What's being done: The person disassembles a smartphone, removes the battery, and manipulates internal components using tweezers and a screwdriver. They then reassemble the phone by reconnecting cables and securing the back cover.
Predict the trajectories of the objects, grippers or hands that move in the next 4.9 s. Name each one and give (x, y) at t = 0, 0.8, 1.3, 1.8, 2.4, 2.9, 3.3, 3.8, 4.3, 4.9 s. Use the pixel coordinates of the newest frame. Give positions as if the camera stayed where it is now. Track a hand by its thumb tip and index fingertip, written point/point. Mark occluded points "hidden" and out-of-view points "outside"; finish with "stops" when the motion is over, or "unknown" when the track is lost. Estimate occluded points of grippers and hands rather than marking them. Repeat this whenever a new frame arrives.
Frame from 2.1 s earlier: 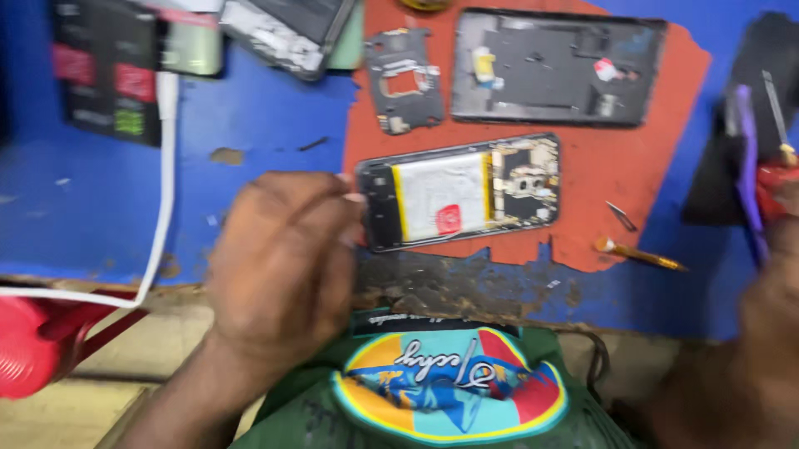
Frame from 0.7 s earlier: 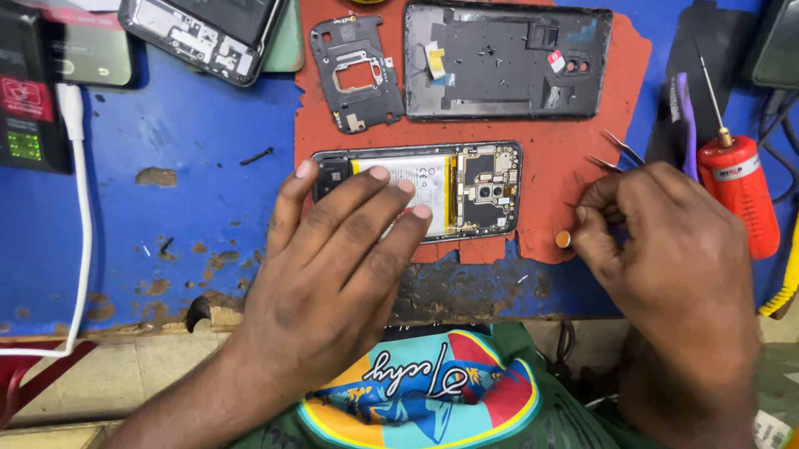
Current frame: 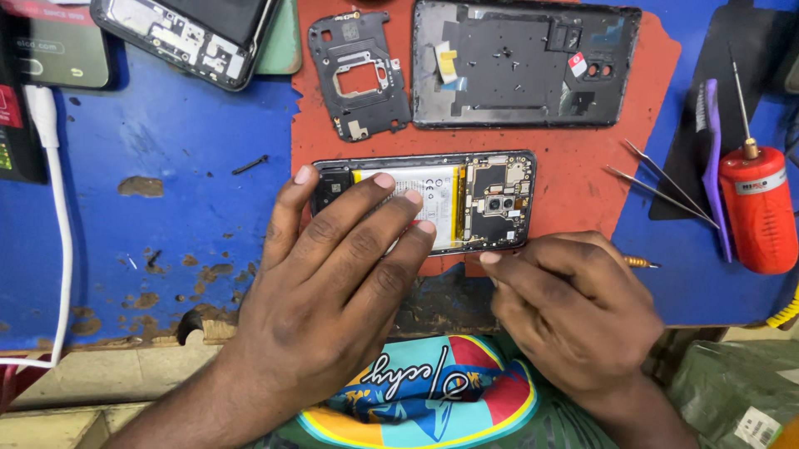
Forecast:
right hand: (504, 266)/(502, 251) (496, 264)/(493, 241) (485, 266)/(482, 250) (489, 269)/(485, 248) (485, 262)/(481, 250) (483, 274)/(477, 250) (479, 269)/(475, 248) (488, 268)/(481, 246) (488, 261)/(482, 249) (486, 259)/(480, 249)

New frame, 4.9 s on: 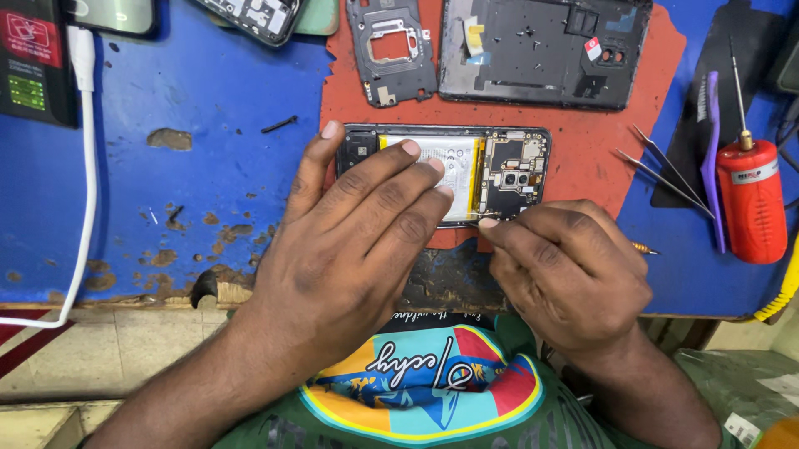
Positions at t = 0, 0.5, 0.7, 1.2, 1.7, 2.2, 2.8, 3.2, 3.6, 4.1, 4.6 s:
left hand: (408, 240)/(438, 194) (407, 236)/(439, 193) (409, 234)/(438, 192) (406, 239)/(438, 194) (417, 236)/(440, 194) (418, 234)/(440, 193) (418, 233)/(440, 192) (418, 232)/(439, 191) (416, 233)/(437, 192) (425, 237)/(444, 182) (455, 225)/(470, 165)
right hand: (498, 232)/(495, 217) (493, 245)/(491, 221) (496, 238)/(494, 216) (493, 242)/(492, 216) (492, 237)/(493, 217) (494, 237)/(490, 214) (495, 254)/(486, 226) (491, 242)/(483, 215) (499, 246)/(484, 216) (488, 237)/(488, 216) (487, 240)/(491, 212)

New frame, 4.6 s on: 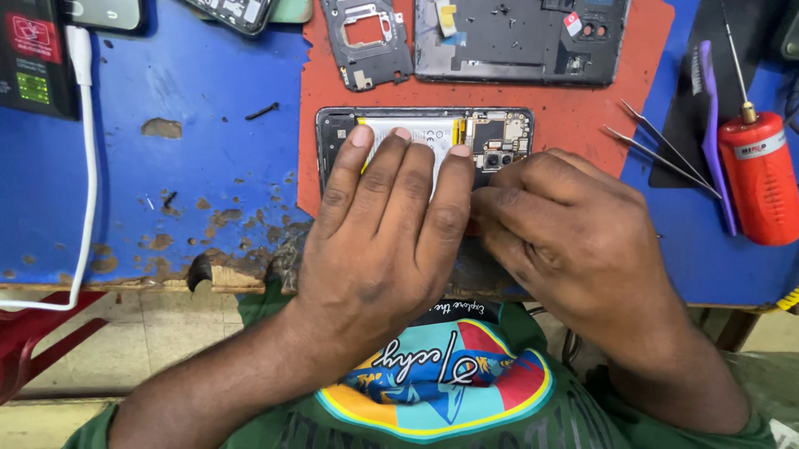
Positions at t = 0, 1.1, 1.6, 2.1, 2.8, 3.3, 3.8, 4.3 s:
left hand: (443, 210)/(451, 149) (439, 218)/(448, 151) (441, 216)/(446, 151) (438, 215)/(445, 150) (434, 219)/(444, 152) (443, 219)/(455, 145) (462, 210)/(472, 145) (461, 216)/(471, 150)
right hand: (477, 225)/(477, 196) (491, 212)/(496, 201) (489, 225)/(487, 206) (478, 227)/(483, 205) (477, 225)/(481, 199) (478, 225)/(485, 200) (484, 232)/(481, 189) (482, 233)/(486, 199)

